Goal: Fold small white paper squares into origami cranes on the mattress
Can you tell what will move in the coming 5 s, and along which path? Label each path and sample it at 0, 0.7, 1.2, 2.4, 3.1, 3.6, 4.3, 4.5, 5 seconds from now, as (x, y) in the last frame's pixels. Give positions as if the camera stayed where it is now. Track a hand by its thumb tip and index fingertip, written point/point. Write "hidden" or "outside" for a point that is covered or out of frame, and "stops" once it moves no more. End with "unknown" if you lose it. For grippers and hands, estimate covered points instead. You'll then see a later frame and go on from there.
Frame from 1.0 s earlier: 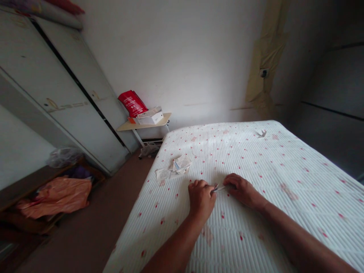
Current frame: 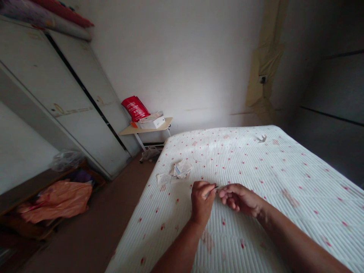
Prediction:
left hand: (212, 190)/(216, 186) (213, 191)/(218, 189) (213, 191)/(218, 189) (213, 191)/(213, 195) (212, 191)/(212, 195) (210, 189)/(211, 194) (204, 192)/(209, 192) (208, 195)/(213, 195) (215, 192)/(218, 186)
right hand: (225, 189)/(221, 196) (226, 194)/(222, 197) (225, 192)/(222, 196) (217, 195)/(213, 198) (215, 195)/(210, 197) (213, 196)/(209, 197) (238, 188)/(238, 189) (240, 190)/(231, 184) (228, 186)/(221, 186)

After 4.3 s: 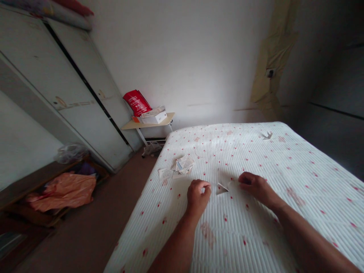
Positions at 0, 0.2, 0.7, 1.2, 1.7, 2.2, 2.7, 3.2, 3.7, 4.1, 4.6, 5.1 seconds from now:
small folded white paper: (222, 189) (222, 189) (223, 189) (221, 187) (220, 189) (221, 189) (221, 189) (220, 187) (212, 181) (213, 182) stops
left hand: (207, 188)/(211, 188) (210, 191)/(215, 191) (217, 188)/(220, 183) (221, 189)/(222, 186) (218, 191)/(221, 191) (217, 191)/(221, 194) (216, 190)/(222, 193) (215, 190)/(220, 192) (208, 183)/(212, 183) (209, 184)/(213, 184) (211, 187)/(216, 186) (215, 189)/(215, 186)
right hand: (242, 185)/(241, 186) (243, 187)/(234, 181) (230, 183)/(224, 183) (228, 182)/(224, 185) (226, 185)/(222, 186) (224, 188)/(221, 187) (225, 187)/(220, 187) (226, 185)/(219, 180) (218, 192)/(219, 195) (219, 191)/(216, 194) stops

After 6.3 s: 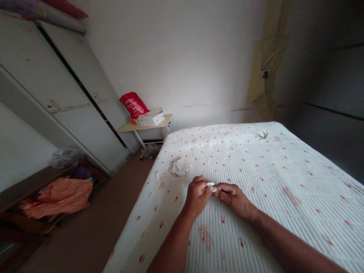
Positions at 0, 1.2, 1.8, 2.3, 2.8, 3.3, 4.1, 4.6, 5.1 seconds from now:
small folded white paper: (212, 186) (213, 190) (214, 192) stops
left hand: (211, 187)/(214, 189) (209, 189)/(213, 190) (210, 189)/(213, 191) (210, 189)/(212, 192) (211, 188)/(211, 193) (212, 192)/(211, 192) (213, 194)/(211, 193) (212, 193)/(212, 193) (214, 194)/(209, 197)
right hand: (217, 193)/(214, 197) (219, 188)/(215, 186) (216, 189)/(217, 190) (217, 189)/(218, 191) (218, 188)/(219, 190) (217, 189)/(219, 191) (217, 188)/(217, 190) (218, 188)/(216, 186) (217, 188)/(219, 191)

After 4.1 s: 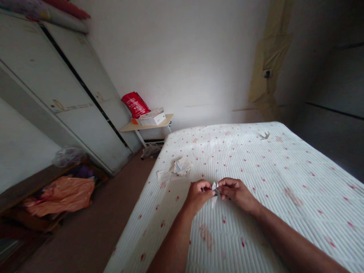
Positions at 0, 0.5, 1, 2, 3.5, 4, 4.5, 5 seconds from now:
left hand: (214, 193)/(212, 193) (213, 192)/(213, 192) (215, 193)/(210, 197) (215, 194)/(212, 199) (216, 198)/(213, 201) (216, 195)/(211, 199) (214, 189)/(211, 194) (213, 188)/(214, 194)

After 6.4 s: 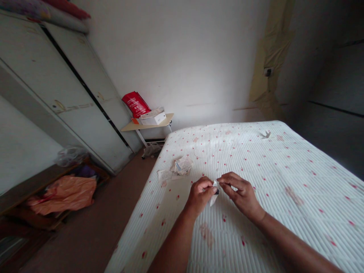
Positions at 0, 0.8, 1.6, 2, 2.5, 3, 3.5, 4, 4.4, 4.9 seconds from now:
left hand: (217, 188)/(213, 194) (213, 186)/(217, 188) (211, 186)/(210, 191) (209, 186)/(209, 192) (210, 187)/(209, 191) (213, 187)/(215, 189) (213, 186)/(210, 194) (213, 185)/(211, 192) (216, 189)/(212, 193) (214, 187)/(214, 190)
right hand: (223, 185)/(217, 184) (218, 187)/(220, 189) stops

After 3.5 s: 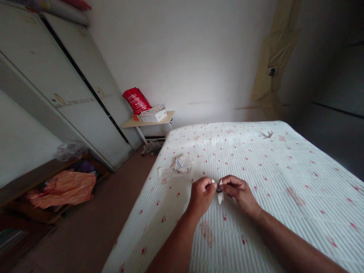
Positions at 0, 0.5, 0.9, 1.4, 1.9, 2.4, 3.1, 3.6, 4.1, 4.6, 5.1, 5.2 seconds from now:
left hand: (215, 185)/(212, 192) (214, 184)/(212, 190) (218, 188)/(214, 191) (215, 185)/(215, 188) (216, 185)/(218, 189) (215, 185)/(217, 188) (215, 186)/(217, 188) (216, 186)/(215, 186) stops
right hand: (221, 186)/(223, 187) (221, 184)/(224, 187) (221, 185)/(223, 188) (221, 186)/(221, 188) (220, 187)/(221, 190) (219, 187)/(219, 187) (225, 189)/(220, 191) (225, 189)/(220, 190) (224, 177)/(223, 188) (222, 181)/(225, 187) (220, 182)/(225, 192) (219, 182)/(225, 191)

